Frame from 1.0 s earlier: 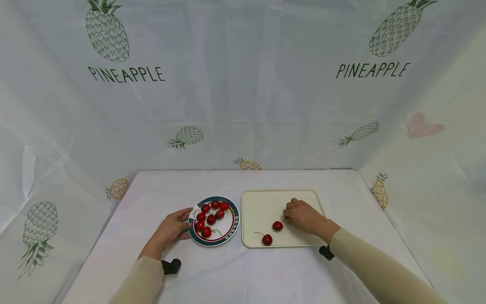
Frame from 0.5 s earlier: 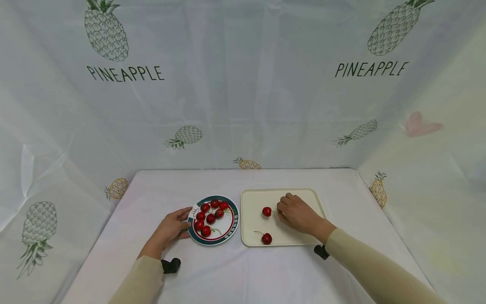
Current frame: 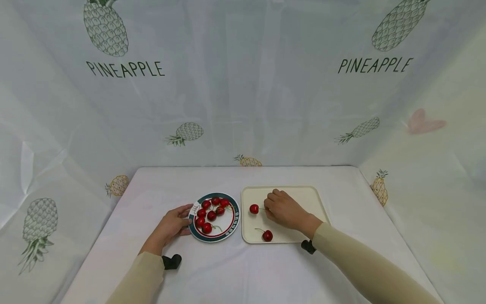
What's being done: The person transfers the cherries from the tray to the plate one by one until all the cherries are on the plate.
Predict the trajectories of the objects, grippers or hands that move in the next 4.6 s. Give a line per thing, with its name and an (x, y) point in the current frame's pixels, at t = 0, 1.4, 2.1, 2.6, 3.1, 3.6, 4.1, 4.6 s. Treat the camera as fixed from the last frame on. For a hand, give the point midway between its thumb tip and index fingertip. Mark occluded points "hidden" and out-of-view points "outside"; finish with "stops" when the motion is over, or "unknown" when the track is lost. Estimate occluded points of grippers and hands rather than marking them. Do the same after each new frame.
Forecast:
red cherry with stem: (254, 209) (219, 222) stops
right hand: (270, 212) (230, 222) (232, 224) (232, 223) (255, 215) (259, 227) (271, 220) (274, 226)

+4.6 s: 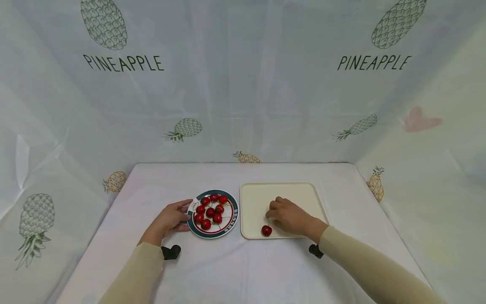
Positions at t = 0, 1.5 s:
red cherry with stem: (267, 230) (227, 213)
right hand: (273, 222) (236, 210)

